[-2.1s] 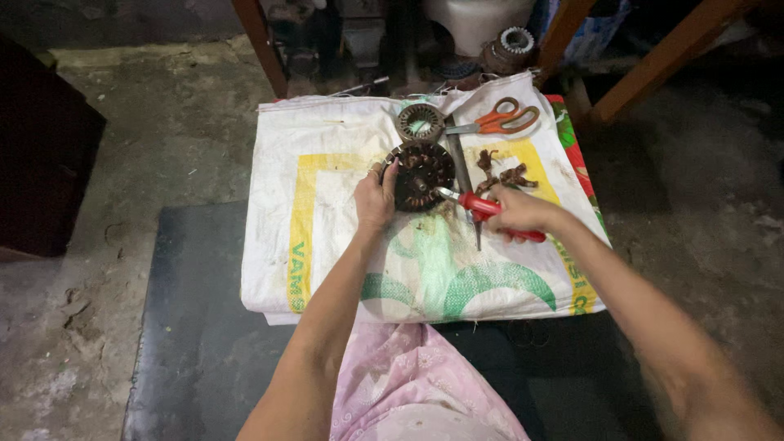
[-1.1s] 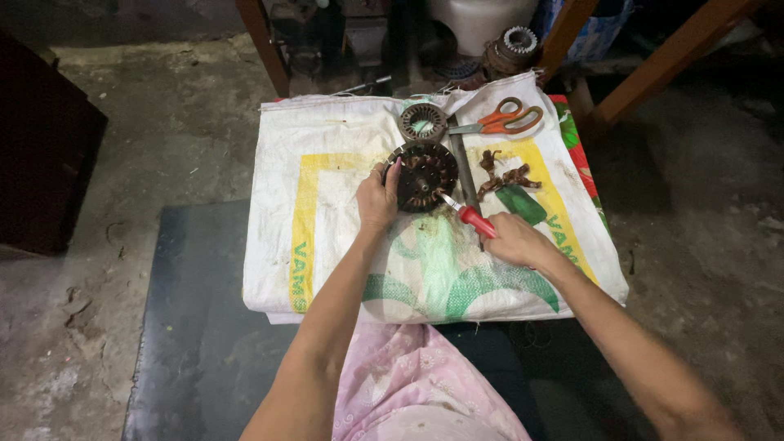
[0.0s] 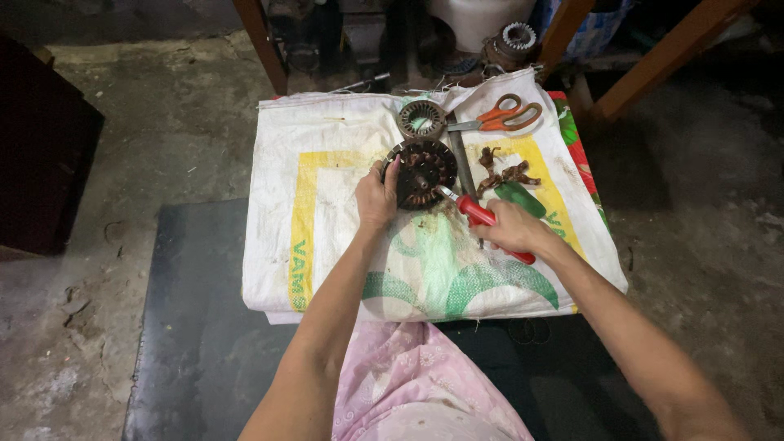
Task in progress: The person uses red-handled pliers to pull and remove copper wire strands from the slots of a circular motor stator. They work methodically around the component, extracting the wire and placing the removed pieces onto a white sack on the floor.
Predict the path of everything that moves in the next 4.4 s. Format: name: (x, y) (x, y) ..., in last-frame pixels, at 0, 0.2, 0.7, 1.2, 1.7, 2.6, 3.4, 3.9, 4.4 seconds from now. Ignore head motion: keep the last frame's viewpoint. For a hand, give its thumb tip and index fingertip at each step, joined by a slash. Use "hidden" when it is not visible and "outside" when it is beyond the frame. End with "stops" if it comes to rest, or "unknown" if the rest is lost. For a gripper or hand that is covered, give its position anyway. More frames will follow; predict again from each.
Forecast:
red-handled pliers: (475, 211) (476, 210) (477, 210) (479, 202) (484, 201) (479, 189) (472, 190) (473, 184) (475, 182)
right hand: (474, 233)/(486, 227) (466, 231)/(487, 214) (466, 242)/(486, 241) (487, 237)/(505, 223) (492, 215)/(493, 222) (459, 194)/(467, 180) (468, 162)/(480, 169) (472, 163)/(481, 171) (478, 169)/(481, 174)

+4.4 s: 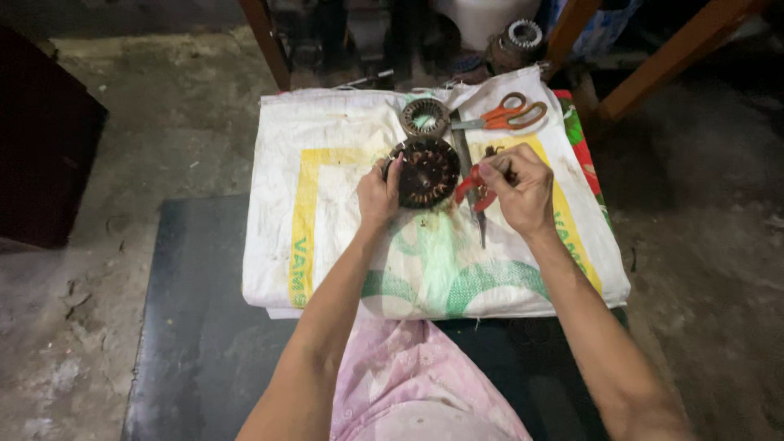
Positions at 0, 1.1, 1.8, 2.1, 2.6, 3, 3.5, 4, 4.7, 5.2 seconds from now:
red-handled pliers: (478, 183) (473, 188) (474, 222) (477, 220) (476, 216) (475, 209) (478, 196) (480, 196) (479, 206) (482, 203)
left hand: (397, 159)/(393, 169) (397, 161)/(393, 169) (396, 161)/(390, 167) (395, 160)/(391, 172) (396, 161)/(392, 170) (396, 160)/(392, 169) (399, 160)/(392, 173) (395, 159)/(386, 170) (372, 150)/(382, 172) (387, 146)/(392, 167)
right hand: (481, 169)/(483, 175) (451, 202)/(462, 190) (486, 248)/(476, 241) (491, 246)/(480, 239) (487, 242)/(476, 232) (486, 234)/(477, 226) (483, 210)/(478, 210) (475, 214)/(478, 211) (484, 230)/(486, 226) (502, 228)/(493, 229)

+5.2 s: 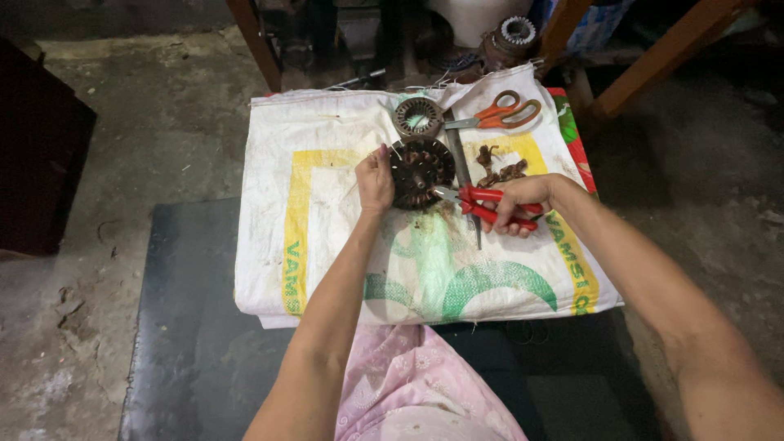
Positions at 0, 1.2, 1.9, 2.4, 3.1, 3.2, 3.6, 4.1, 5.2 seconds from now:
red-handled pliers: (479, 202) (470, 209) (472, 205) (471, 208) (479, 202) (478, 203) (476, 207) (476, 213) (466, 212)
right hand: (500, 227)/(490, 228) (487, 239)/(478, 233) (463, 236)/(479, 229) (469, 245)/(489, 234) (501, 230)/(491, 226) (503, 230)/(493, 225) (489, 231)/(483, 205) (489, 246)/(476, 238) (478, 232)/(478, 234)

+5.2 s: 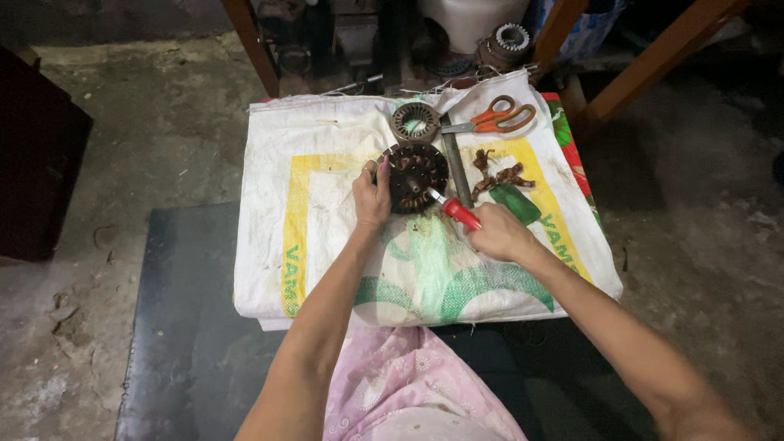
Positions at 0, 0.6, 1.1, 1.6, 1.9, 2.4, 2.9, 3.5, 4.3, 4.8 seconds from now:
red-handled pliers: (462, 214) (466, 204) (472, 207) (464, 234) (467, 205) (465, 218) (464, 214) (466, 202) (464, 214) (469, 214)
right hand: (474, 233)/(474, 236) (458, 220)/(477, 209) (478, 228)/(481, 228) (467, 249)/(469, 257) (491, 225)/(485, 196) (498, 244)/(493, 239) (476, 243)/(469, 236) (476, 225)/(475, 222) (478, 238)/(480, 233) (478, 234)/(476, 234)

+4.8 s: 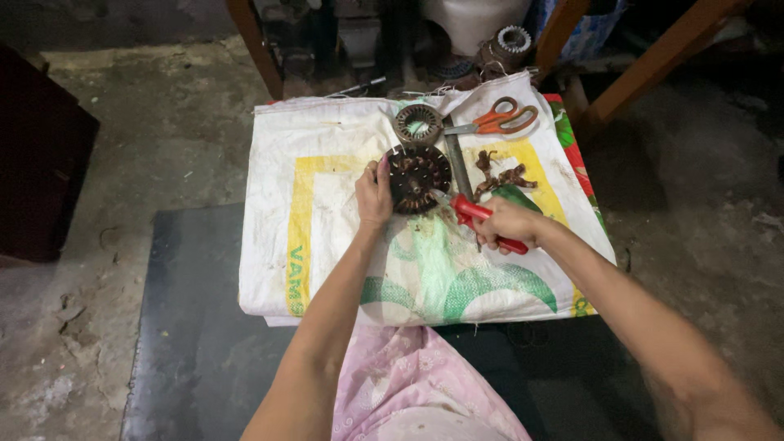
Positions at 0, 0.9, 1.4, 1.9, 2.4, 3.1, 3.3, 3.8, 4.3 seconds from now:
right hand: (480, 233)/(479, 233) (485, 241)/(478, 237) (474, 235)/(478, 234) (462, 236)/(477, 235) (479, 231)/(472, 234) (474, 220)/(453, 236) (473, 221)/(446, 238) (478, 246)/(466, 228) (502, 240)/(489, 229)

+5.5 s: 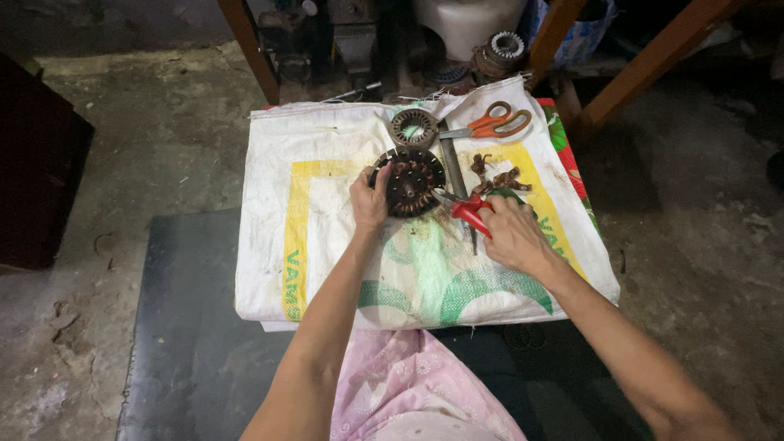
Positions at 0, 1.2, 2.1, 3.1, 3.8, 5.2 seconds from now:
left hand: (387, 165)/(384, 170) (354, 153)/(382, 181) (369, 149)/(391, 161) (369, 151)/(391, 158) (374, 151)/(392, 163) (377, 149)/(393, 164)
right hand: (492, 238)/(487, 220) (495, 236)/(486, 211) (485, 236)/(482, 219) (484, 237)/(482, 217) (488, 233)/(488, 223) (471, 233)/(484, 212)

